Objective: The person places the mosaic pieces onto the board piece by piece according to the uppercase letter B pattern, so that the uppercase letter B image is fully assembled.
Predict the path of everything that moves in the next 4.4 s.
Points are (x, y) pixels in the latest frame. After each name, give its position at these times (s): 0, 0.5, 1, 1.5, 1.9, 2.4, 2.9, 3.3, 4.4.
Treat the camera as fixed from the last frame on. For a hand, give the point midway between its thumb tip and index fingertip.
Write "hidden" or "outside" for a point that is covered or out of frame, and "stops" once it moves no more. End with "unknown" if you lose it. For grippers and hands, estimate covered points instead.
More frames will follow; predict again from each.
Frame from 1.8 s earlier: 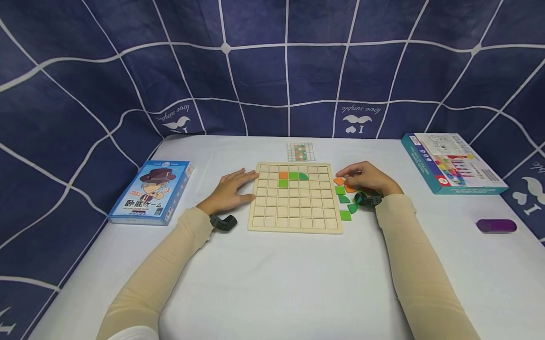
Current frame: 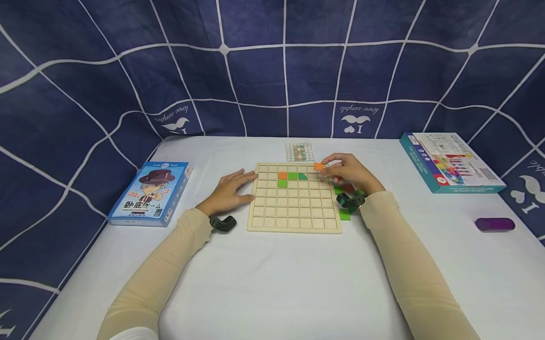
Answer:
orange square tile: (318, 167) (306, 171) (303, 176) (303, 183) stops
right hand: (320, 170) (307, 173) (305, 177) (305, 184) (304, 184) (303, 184) (311, 176) (335, 172) (377, 175)

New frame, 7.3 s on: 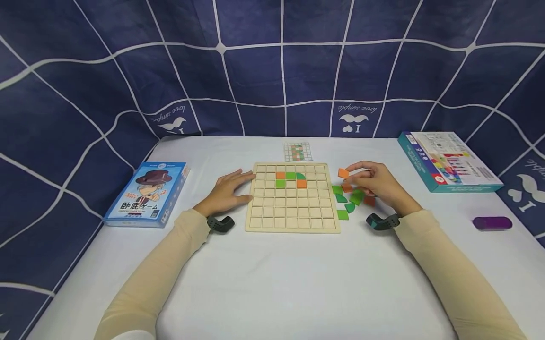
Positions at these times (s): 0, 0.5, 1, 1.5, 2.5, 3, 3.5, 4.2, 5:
orange square tile: (343, 174) (323, 175) (298, 180) (283, 187) (280, 192) stops
right hand: (345, 176) (324, 177) (300, 180) (284, 186) (280, 193) (280, 193) (281, 192) (314, 185) (339, 184)

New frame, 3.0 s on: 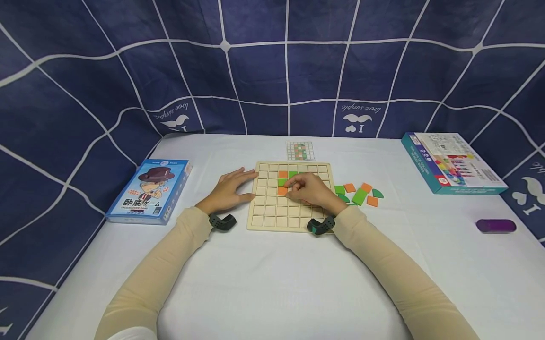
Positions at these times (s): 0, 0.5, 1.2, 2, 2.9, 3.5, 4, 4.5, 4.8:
light green square tile: (340, 190) (340, 190) (340, 190) (340, 190) (340, 190) (340, 190) (341, 188) (338, 184) (326, 183)
right hand: (282, 193) (284, 192) (317, 184) (342, 184) (344, 190) (343, 192) (344, 191) (339, 186) (329, 185)

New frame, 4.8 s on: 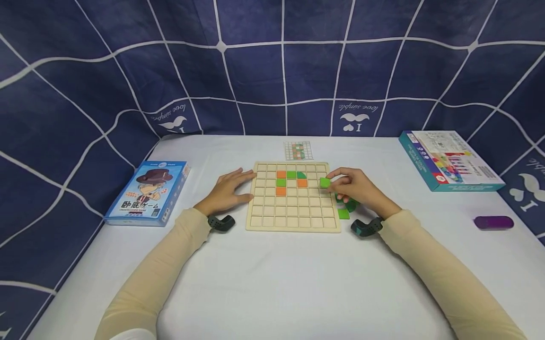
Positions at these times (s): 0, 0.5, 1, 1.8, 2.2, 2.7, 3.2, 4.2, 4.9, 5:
light green square tile: (324, 182) (311, 184) (298, 184) (292, 190) stops
right hand: (327, 184) (312, 186) (300, 185) (292, 192) (292, 193) (295, 191) (316, 186) (337, 193) (338, 198) (338, 198)

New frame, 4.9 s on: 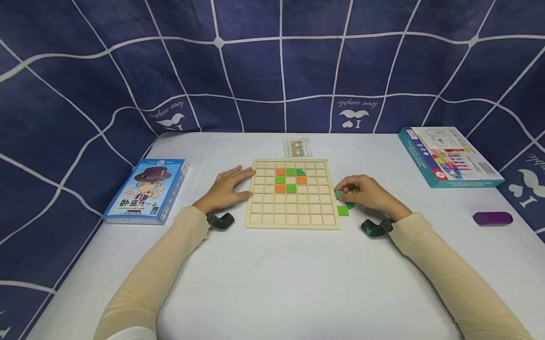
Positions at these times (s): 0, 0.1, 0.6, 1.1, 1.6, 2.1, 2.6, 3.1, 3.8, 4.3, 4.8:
dark green quarter-circle tile: (339, 194) (340, 195) (339, 193) (329, 185) (315, 185) (305, 187) stops
right hand: (337, 196) (338, 196) (341, 191) (332, 183) (317, 183) (307, 184) (301, 185) (301, 186) (309, 185) (327, 186) (349, 182)

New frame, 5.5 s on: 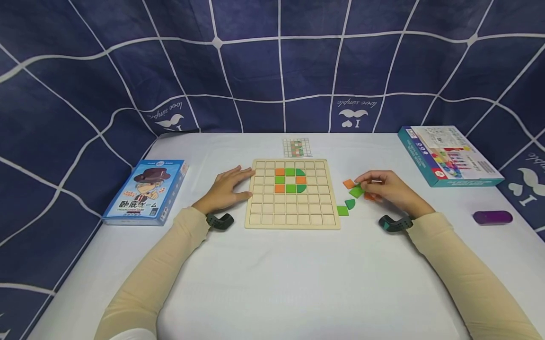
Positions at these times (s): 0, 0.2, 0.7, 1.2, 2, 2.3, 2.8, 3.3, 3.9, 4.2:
light green square tile: (354, 194) (354, 194) (355, 192) (353, 194) (350, 188) (345, 185) (329, 188) (308, 189) (285, 192) (280, 193)
right hand: (358, 185) (358, 188) (358, 194) (357, 196) (356, 191) (350, 188) (331, 190) (311, 191) (287, 194) (282, 195)

